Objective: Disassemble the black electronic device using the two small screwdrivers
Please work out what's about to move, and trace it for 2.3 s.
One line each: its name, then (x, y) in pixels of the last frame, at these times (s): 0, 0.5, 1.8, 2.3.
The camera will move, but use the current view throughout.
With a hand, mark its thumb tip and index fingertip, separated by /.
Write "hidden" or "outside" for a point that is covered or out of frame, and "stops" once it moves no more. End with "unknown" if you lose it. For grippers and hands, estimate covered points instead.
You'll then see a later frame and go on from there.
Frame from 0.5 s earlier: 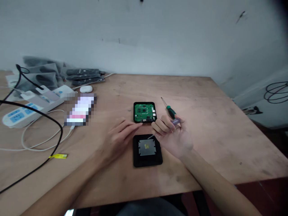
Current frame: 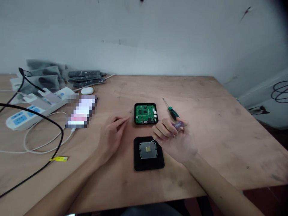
right hand: (178, 113)/(177, 134) (174, 117)/(176, 136) (174, 119)/(177, 137) (174, 120)/(176, 138)

